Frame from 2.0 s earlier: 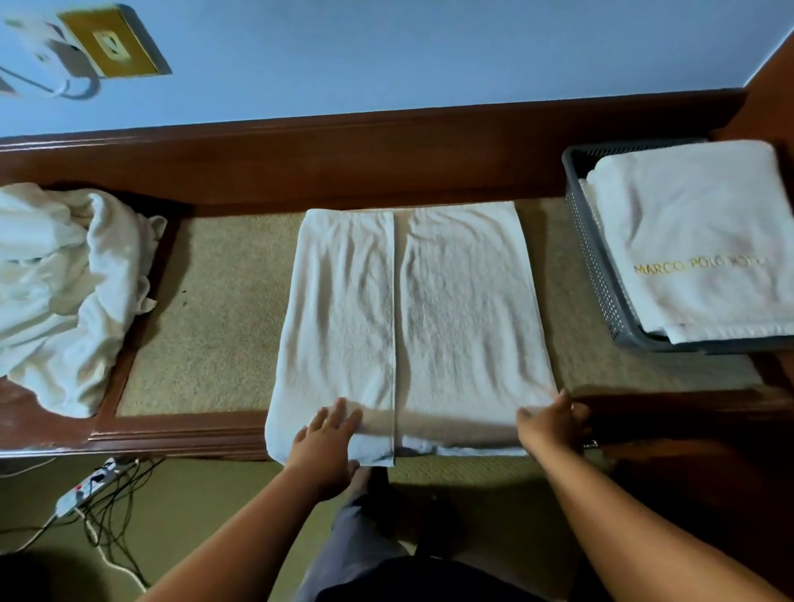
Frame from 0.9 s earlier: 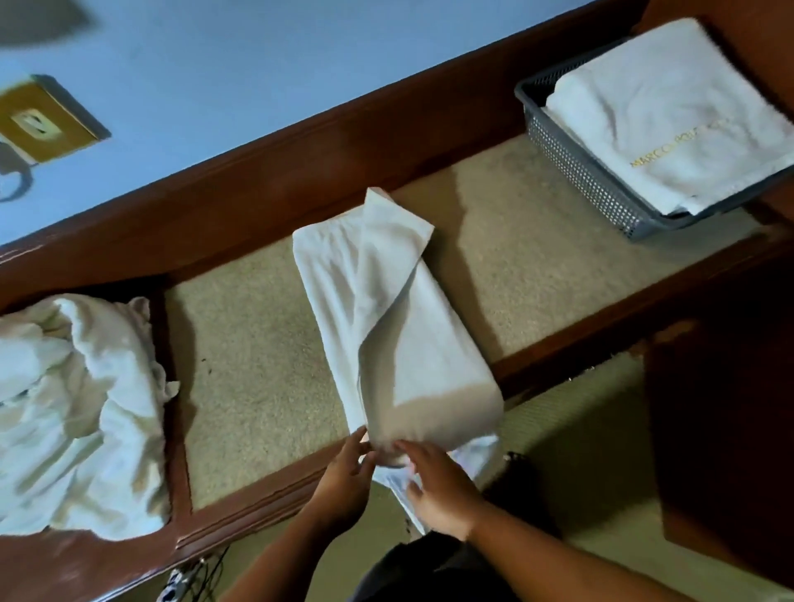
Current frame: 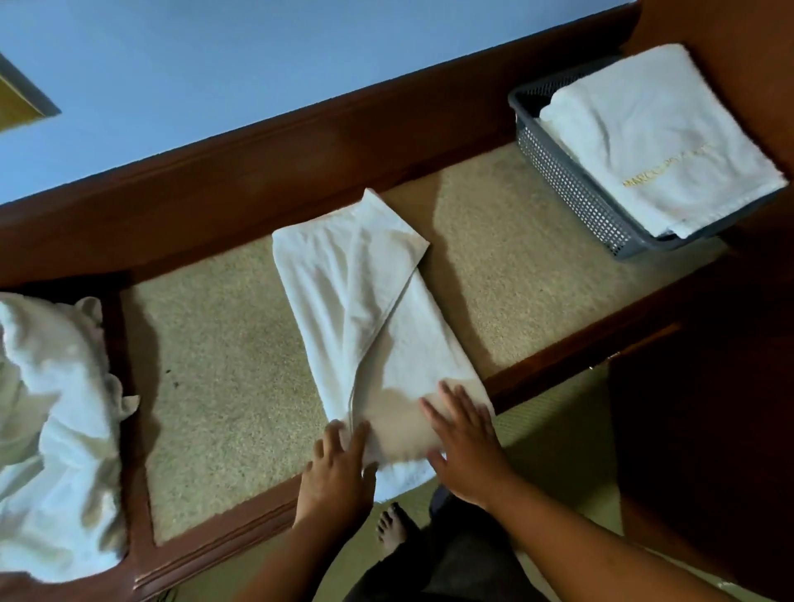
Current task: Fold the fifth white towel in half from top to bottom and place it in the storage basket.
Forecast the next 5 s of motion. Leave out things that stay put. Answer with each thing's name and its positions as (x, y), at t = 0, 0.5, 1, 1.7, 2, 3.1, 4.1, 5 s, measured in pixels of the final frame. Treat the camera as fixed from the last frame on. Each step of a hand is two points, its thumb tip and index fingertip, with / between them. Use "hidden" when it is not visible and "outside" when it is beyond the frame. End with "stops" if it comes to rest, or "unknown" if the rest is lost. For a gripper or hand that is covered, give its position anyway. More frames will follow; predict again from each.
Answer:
white towel with gold hotel lettering: (376, 338) (374, 337) (365, 318) (371, 326) (375, 335) (440, 444) outside (410, 367)
left hand: (375, 461)/(364, 420) (357, 344)/(342, 304) (273, 253)/(278, 276) (315, 281)/(301, 304) (377, 410)/(364, 416) outside/(398, 594) outside (316, 333)/(314, 335)
right hand: (426, 445)/(421, 394) (417, 397)/(392, 355) (348, 259)/(354, 224) (384, 273)/(401, 262) (434, 370)/(444, 369) (573, 535)/(568, 535) outside (407, 262)/(415, 268)

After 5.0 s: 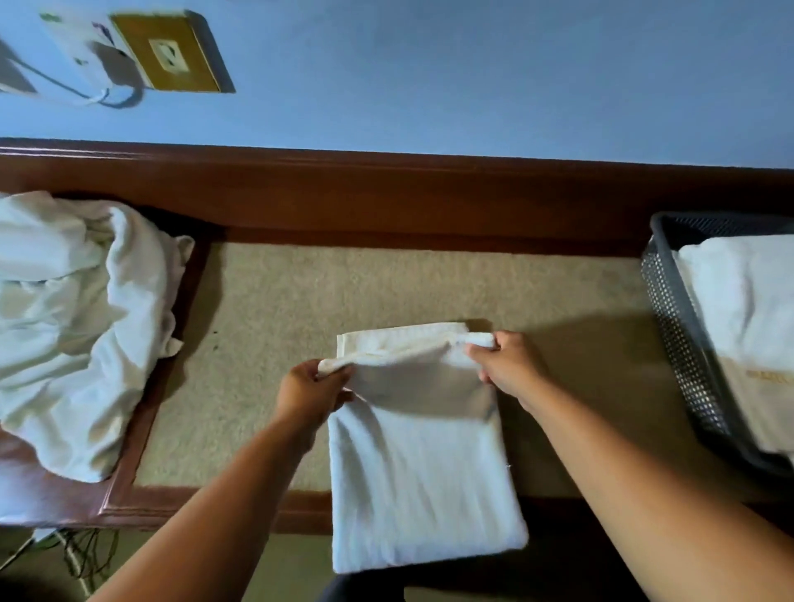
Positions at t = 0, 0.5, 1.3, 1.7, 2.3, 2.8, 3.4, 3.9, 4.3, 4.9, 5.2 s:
white towel with gold hotel lettering: (422, 449) (420, 446) (424, 359) (422, 361) (442, 359) outside outside outside stops
left hand: (350, 372)/(348, 373) (373, 339)/(345, 349) (378, 461)/(374, 424) (374, 424)/(358, 435) (410, 402)/(418, 392) outside outside outside outside outside outside/(759, 350)
right hand: (468, 345)/(473, 355) (442, 334)/(466, 350) (511, 454)/(497, 422) (477, 432)/(489, 429) (517, 391)/(511, 392) outside outside outside outside outside outside

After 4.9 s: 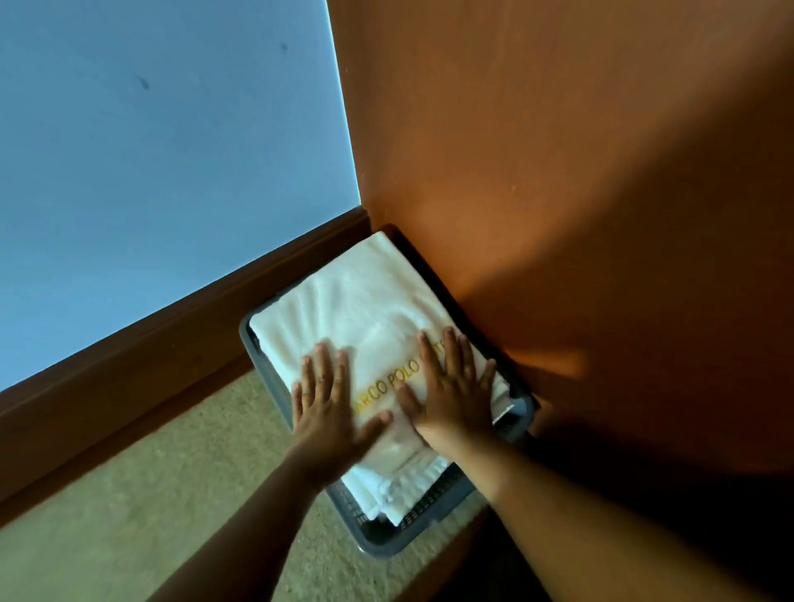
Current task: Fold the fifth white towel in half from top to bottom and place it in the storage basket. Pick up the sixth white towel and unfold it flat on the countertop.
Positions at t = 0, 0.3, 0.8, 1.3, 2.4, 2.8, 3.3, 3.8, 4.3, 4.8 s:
left hand: (394, 412)/(341, 347) (342, 568)/(272, 479) unknown
right hand: (400, 381)/(426, 332) (390, 426)/(415, 377) unknown

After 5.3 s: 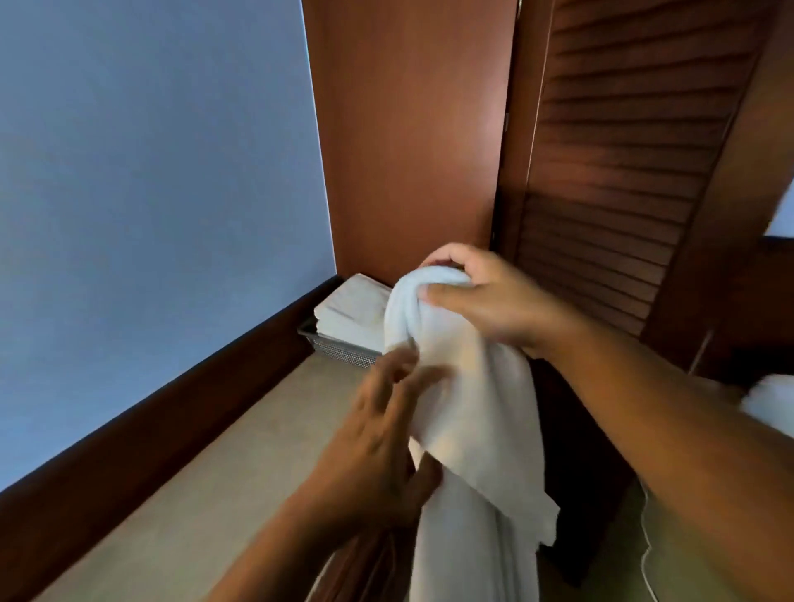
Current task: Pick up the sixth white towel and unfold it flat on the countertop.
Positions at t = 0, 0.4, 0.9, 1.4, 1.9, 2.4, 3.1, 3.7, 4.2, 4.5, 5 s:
white towel: (471, 428) (430, 399) (435, 406) (419, 452) (460, 488) (413, 538) (415, 598) (430, 548) (385, 577) outside outside
left hand: (444, 454)/(450, 374) (420, 313)/(433, 308) (435, 319)/(428, 318) (358, 391)/(362, 411) (430, 385)/(432, 381) (362, 437)/(353, 479) (380, 505)/(381, 536) (393, 470)/(401, 495) (372, 500)/(359, 544) (348, 546)/(366, 594) (283, 586)/outside
right hand: (414, 290)/(415, 276) (429, 345)/(420, 340) (442, 352)/(444, 347) (453, 374)/(467, 371) (466, 408)/(467, 399) (431, 427)/(418, 418) (390, 467)/(368, 460) (412, 449)/(400, 441) (422, 412)/(428, 420) (414, 452)/(416, 439) (418, 390)/(412, 397)

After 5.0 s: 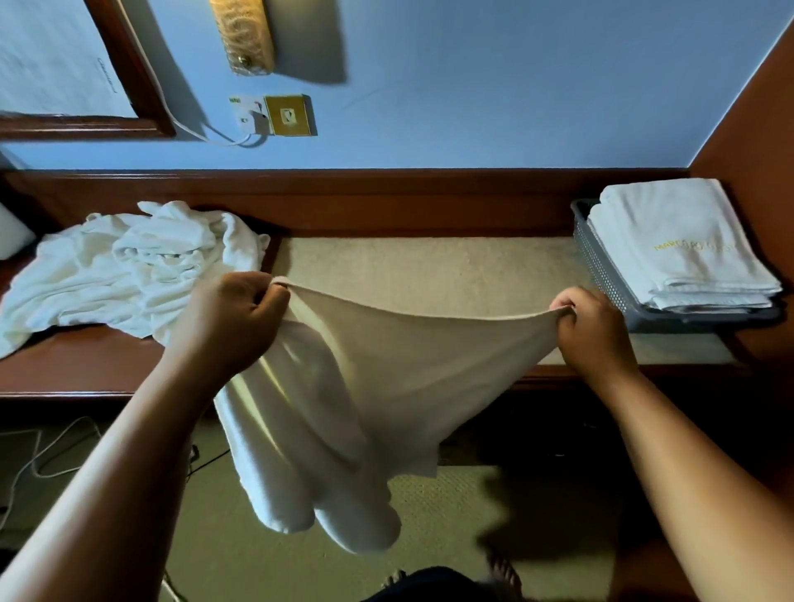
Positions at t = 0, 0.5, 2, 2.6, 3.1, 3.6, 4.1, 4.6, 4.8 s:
white towel: (372, 397) (373, 423) (356, 429) (390, 439) (397, 426) (375, 430) (360, 429) (371, 408) (377, 399)
left hand: (282, 278)/(262, 315) (421, 311)/(403, 282) (328, 281)/(331, 273) (360, 320)/(390, 314) (383, 326)/(391, 316) (386, 318)/(391, 313) (401, 259)/(403, 263) (390, 255)/(391, 262) (400, 262)/(398, 271)
right hand: (571, 318)/(553, 315) (383, 371)/(388, 359) (426, 353)/(386, 326) (389, 331)/(401, 307) (401, 337)/(408, 315) (403, 341)/(415, 319) (391, 387)/(380, 362) (393, 396)/(400, 369) (365, 414)/(383, 418)

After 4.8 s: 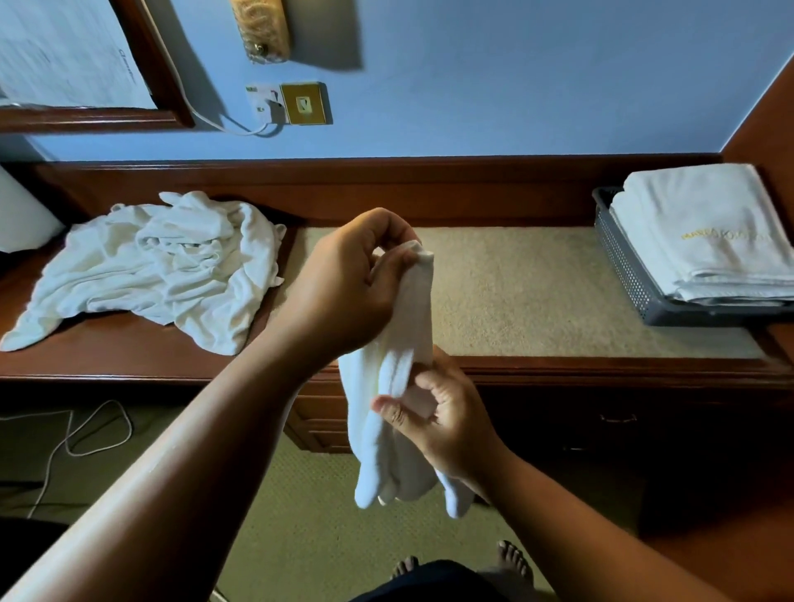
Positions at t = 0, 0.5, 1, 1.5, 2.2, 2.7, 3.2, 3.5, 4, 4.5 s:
white towel: (391, 385) (392, 391) (405, 421) (501, 398) (632, 367) (611, 352) (583, 398) (525, 424) (412, 441) (431, 417)
left hand: (415, 248)/(413, 256) (253, 205)/(253, 214) (455, 303)/(460, 306) (481, 339)/(475, 348) (625, 313)/(617, 305) (511, 437)/(472, 418) (430, 394)/(418, 407) (497, 375)/(475, 386) (280, 415)/(281, 411) (427, 390)/(418, 353)
right hand: (379, 399)/(396, 404) (513, 439)/(534, 451) (447, 352)/(443, 351) (516, 312)/(511, 316) (634, 273)/(619, 280) (706, 203)/(711, 213) (621, 271)/(632, 275) (521, 418)/(487, 388) (501, 386)/(510, 386) (434, 314)/(446, 315)

